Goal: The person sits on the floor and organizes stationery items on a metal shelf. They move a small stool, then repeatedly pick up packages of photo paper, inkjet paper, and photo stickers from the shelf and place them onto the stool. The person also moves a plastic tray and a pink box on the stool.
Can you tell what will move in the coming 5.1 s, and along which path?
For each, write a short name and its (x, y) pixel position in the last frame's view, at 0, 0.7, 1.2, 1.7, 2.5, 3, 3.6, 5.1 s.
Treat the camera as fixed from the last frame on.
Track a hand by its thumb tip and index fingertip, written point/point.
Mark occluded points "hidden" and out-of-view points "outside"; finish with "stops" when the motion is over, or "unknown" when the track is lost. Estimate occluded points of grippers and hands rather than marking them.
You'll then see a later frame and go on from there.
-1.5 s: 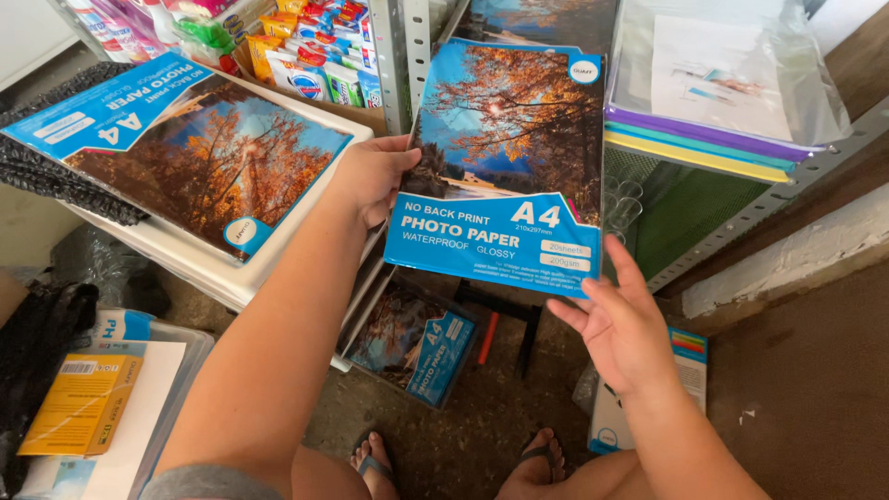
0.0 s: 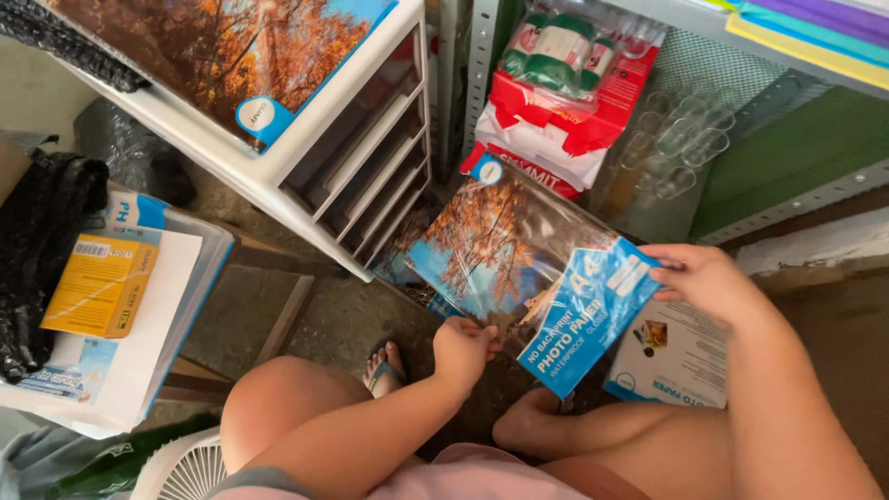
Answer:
blue A4 photo paper pack: (531, 271) (459, 277) (444, 265) (437, 254) (456, 255) stops
blue A4 photo paper pack: outside outside outside outside outside outside outside (607, 34)
left hand: (492, 328)/(479, 328) (443, 322)/(432, 329) (423, 301)/(412, 316) (440, 268)/(429, 277) (530, 61)/(517, 26) outside outside (482, 1)/(486, 11)
right hand: (651, 273)/(636, 251) (537, 261)/(530, 246) (514, 252)/(515, 243) (493, 253)/(498, 245) (605, 53)/(602, 48) outside outside (684, 186)/(692, 140)

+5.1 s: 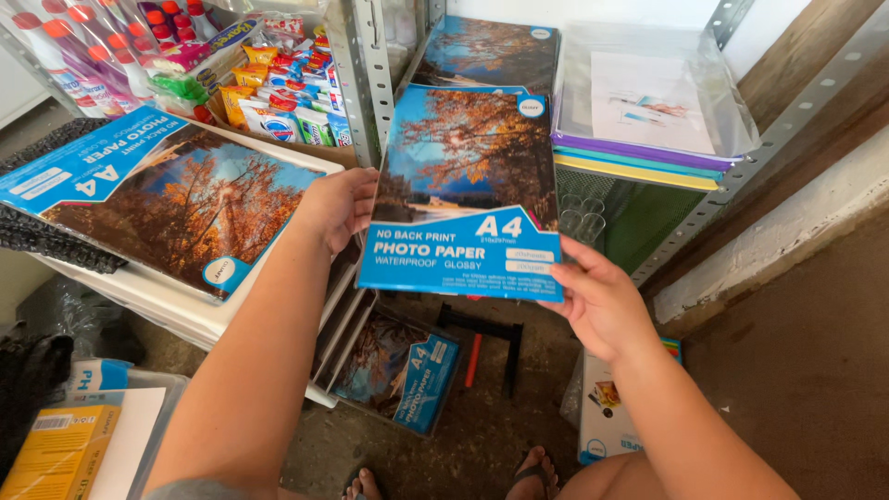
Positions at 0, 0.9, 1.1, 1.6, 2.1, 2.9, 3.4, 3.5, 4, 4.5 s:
blue A4 photo paper pack: (465, 183) (466, 277) (460, 295) (435, 367) (411, 358) (397, 343) (402, 339) (404, 347) stops
left hand: (380, 172)/(385, 176) (377, 248)/(385, 241) (392, 323)/(390, 318) (417, 417)/(414, 426) (389, 413)/(381, 431) (376, 397)/(377, 409) (391, 388)/(390, 395) (390, 373)/(391, 381) (455, 117)/(468, 97) (429, 125)/(441, 107)
right hand: (552, 271)/(550, 237) (586, 363)/(579, 314) (600, 348)/(589, 314) (533, 337)/(520, 322) (480, 345)/(470, 335) (463, 348)/(462, 340) (463, 346)/(461, 336) (465, 320)/(463, 311) (520, 121)/(509, 109) (510, 136)/(508, 115)

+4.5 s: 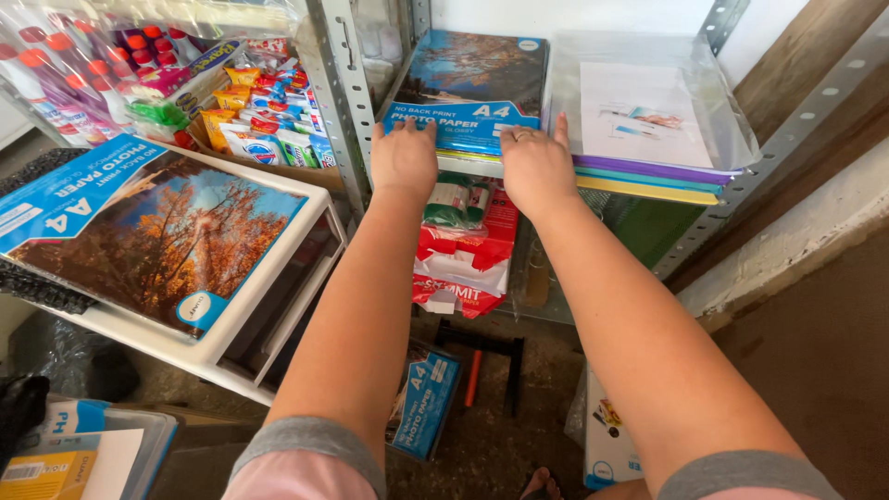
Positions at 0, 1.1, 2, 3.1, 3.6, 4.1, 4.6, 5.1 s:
blue A4 photo paper pack: (469, 86) (455, 156) (452, 215) (482, 358) (435, 398) (409, 396) (404, 386) (401, 384)
left hand: (419, 147)/(433, 127) (393, 227)/(399, 211) (360, 194)/(374, 203) (394, 373)/(378, 363) (412, 446)/(404, 452) (387, 441)/(383, 459) (365, 440)/(367, 454) (387, 393)/(369, 409)
right hand: (508, 156)/(506, 134) (515, 238)/(502, 219) (528, 320)/(517, 306) (663, 385)/(651, 357) (535, 367)/(533, 347) (485, 369)/(482, 356) (463, 367)/(464, 359) (463, 376)/(463, 363)

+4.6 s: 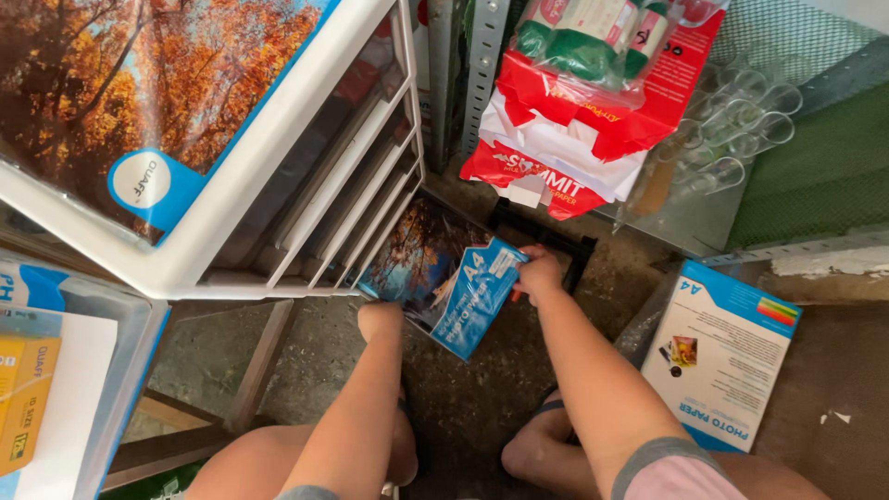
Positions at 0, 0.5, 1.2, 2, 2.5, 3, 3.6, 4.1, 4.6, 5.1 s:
blue A4 photo paper pack: (442, 271) (439, 269) (435, 271) (498, 388) stops
blue A4 photo paper pack: hidden hidden hidden hidden outside hidden hidden hidden outside (661, 399)
left hand: (390, 313)/(391, 326) (423, 281)/(399, 288) (436, 293)/(420, 295) outside outside outside (603, 144)/(655, 109) (462, 28)/(475, 40) (524, 36)/(552, 51) (437, 267)/(456, 286)
right hand: (514, 263)/(517, 252) (509, 268)/(511, 251) (499, 274)/(502, 264) outside outside outside outside (877, 231)/outside (850, 415)/(864, 330) (788, 382)/(784, 344)

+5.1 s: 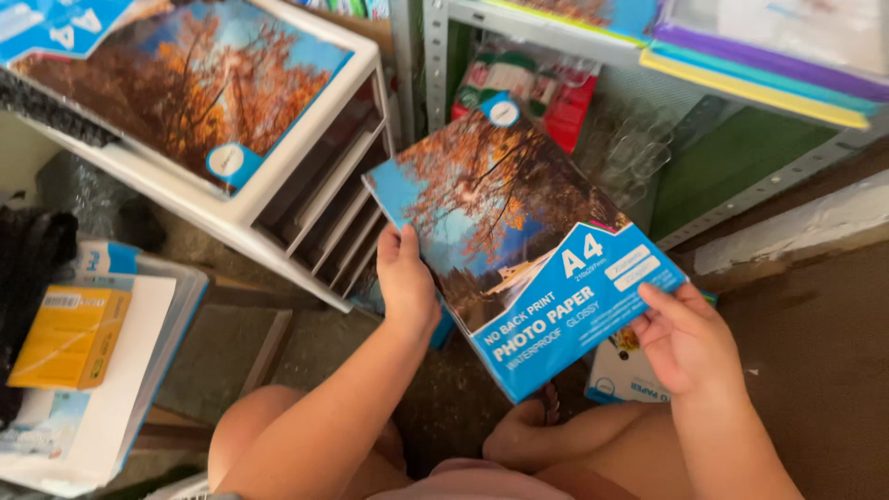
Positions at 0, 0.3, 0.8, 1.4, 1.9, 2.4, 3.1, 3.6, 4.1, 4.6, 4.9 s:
blue A4 photo paper pack: (517, 243) (491, 279) (441, 290) (430, 283) (426, 280) (425, 277) (434, 280) stops
blue A4 photo paper pack: (576, 11) (576, 11) (576, 11) (576, 11) (576, 11) (576, 11) (576, 11) (576, 11) outside outside (564, 52)
left hand: (402, 230)/(415, 243) (415, 297)/(418, 303) (394, 320)/(386, 338) (394, 296)/(393, 305) (400, 280)/(377, 287) (431, 290)/(420, 301) (501, 24)/outside (490, 49)/outside (484, 23)/outside outside/(456, 24) (442, 19)/(467, 43)
right hand: (645, 289)/(642, 267) (585, 269)/(593, 258) (510, 274)/(519, 260) (493, 273)/(505, 259) (478, 284)/(494, 266) (485, 278)/(491, 269) (603, 9)/outside (582, 29)/(585, 18) outside/(603, 9) (612, 83)/(606, 66) (610, 166)/(603, 153)

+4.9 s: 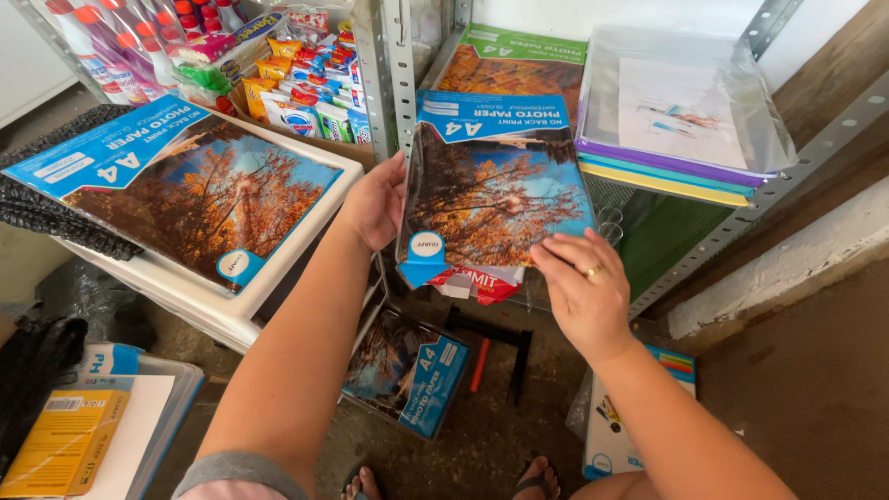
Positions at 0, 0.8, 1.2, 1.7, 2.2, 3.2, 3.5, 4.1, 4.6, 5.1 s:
blue A4 photo paper pack: (493, 181) (491, 212) (475, 268) (471, 365) (435, 387) (409, 362) (410, 362) (418, 362) (440, 355) (440, 355)
left hand: (404, 157)/(425, 171) (426, 183)/(431, 166) (402, 291)/(396, 281) (429, 401)/(425, 406) (412, 443)/(403, 447) (404, 386)/(396, 389) (418, 394)/(415, 401) (457, 389)/(449, 406) (473, 118)/(475, 109) (520, 146)/(522, 118)
right hand: (541, 261)/(533, 251) (592, 318)/(590, 293) (581, 366)/(591, 328) (554, 352)/(542, 329) (510, 358)/(494, 346) (473, 360)/(474, 348) (464, 369)/(469, 365) (531, 242)/(524, 235) (546, 142)/(556, 116) (551, 154)/(563, 133)

